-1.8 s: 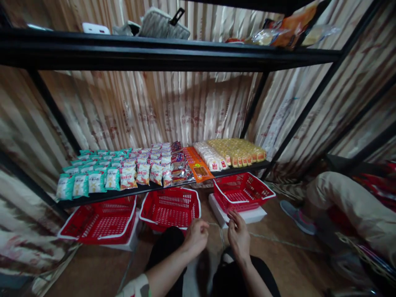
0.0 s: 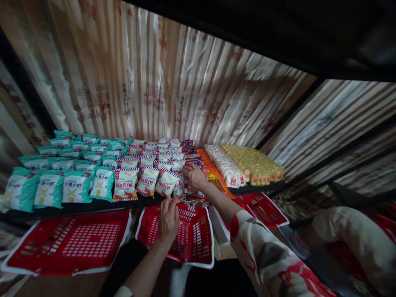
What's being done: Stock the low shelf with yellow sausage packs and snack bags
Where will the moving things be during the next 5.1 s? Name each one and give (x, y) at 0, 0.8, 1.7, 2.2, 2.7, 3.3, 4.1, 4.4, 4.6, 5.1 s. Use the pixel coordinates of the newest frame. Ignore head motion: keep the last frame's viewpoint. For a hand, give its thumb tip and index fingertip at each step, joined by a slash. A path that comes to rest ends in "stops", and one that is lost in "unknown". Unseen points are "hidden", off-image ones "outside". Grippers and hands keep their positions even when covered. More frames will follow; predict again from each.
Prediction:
left hand: (174, 208)/(179, 200) (178, 208)/(186, 196) (185, 209)/(184, 200) (176, 206)/(176, 203) (177, 204)/(179, 201) (174, 198)/(171, 191) (170, 195)/(170, 191) (167, 195)/(169, 191) stops

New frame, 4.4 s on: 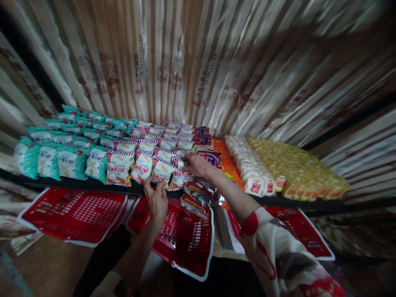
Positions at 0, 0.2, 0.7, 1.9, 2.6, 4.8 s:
dark red and silver foil snack pack: (197, 200) (197, 200) (197, 200) (194, 205) (212, 209) (210, 196)
left hand: (162, 187)/(165, 184) (160, 188)/(166, 185) (160, 190)/(165, 186) (179, 193)/(177, 195) (199, 203)/(192, 207) (202, 200)/(199, 201)
right hand: (182, 170)/(184, 163) (183, 170)/(183, 163) (181, 168)/(183, 161) (190, 172)/(184, 166) (228, 184)/(229, 177) (220, 154)/(220, 156)

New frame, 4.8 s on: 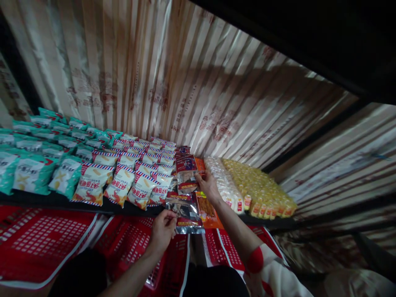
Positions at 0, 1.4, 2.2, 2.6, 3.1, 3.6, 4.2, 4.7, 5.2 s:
dark red and silver foil snack pack: (185, 213) (185, 214) (198, 220) (214, 232) (218, 194) (204, 152) (209, 148) (213, 150) (200, 144)
left hand: (177, 217)/(174, 219) (177, 218)/(176, 219) (177, 224)/(176, 225) (176, 222)/(176, 224) (181, 209)/(185, 203) (183, 205)/(187, 192) stops
right hand: (197, 172)/(197, 173) (201, 195)/(203, 196) (206, 222)/(211, 229) (222, 236)/(224, 228) (226, 197)/(227, 188) (210, 156)/(217, 148) (213, 153)/(215, 147) (216, 155)/(217, 150) (203, 150)/(203, 145)

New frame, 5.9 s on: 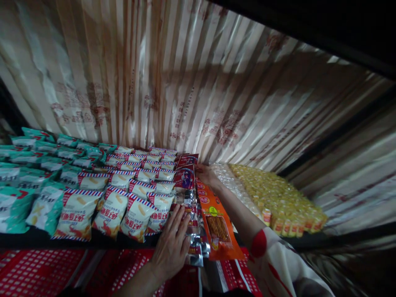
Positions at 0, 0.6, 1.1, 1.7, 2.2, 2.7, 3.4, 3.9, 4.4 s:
left hand: (187, 236)/(190, 214) (188, 236)/(191, 214) (188, 236)/(191, 215) (187, 234)/(191, 214) (187, 234)/(191, 215) (186, 241)/(192, 221) outside outside outside
right hand: (191, 173)/(187, 168) (189, 170)/(189, 163) (177, 170)/(176, 168) (176, 174)/(178, 174) (176, 172)/(174, 169) (202, 198)/(196, 190) outside outside unknown

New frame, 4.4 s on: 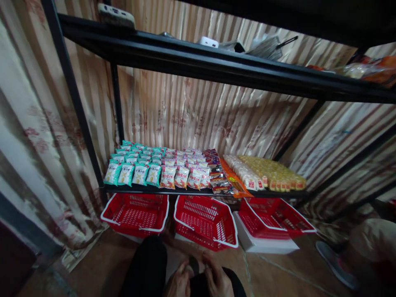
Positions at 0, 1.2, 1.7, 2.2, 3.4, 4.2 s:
right hand: (206, 266)/(202, 258) (181, 182)/(182, 175) (181, 180)/(179, 174) (183, 180)/(180, 177) (184, 183)/(180, 178) (167, 185)/(163, 176)

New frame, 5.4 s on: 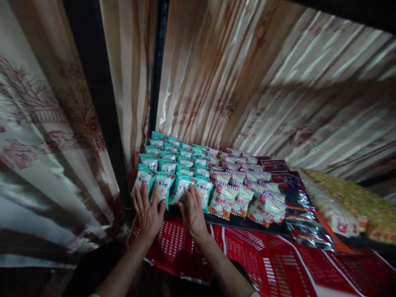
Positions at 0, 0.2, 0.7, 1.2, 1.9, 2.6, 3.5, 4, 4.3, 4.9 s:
left hand: (164, 201)/(159, 187) (165, 199)/(160, 186) (170, 203)/(162, 188) (175, 211)/(167, 197) (165, 199)/(152, 188) (167, 197)/(154, 186) unknown
right hand: (185, 205)/(185, 191) (185, 201)/(185, 190) (186, 204)/(182, 199) (193, 201)/(187, 195) (166, 174)/(167, 173) (166, 169)/(166, 171) (195, 208)/(192, 194) (192, 207)/(185, 192) (192, 207)/(185, 193) (204, 211)/(201, 195)

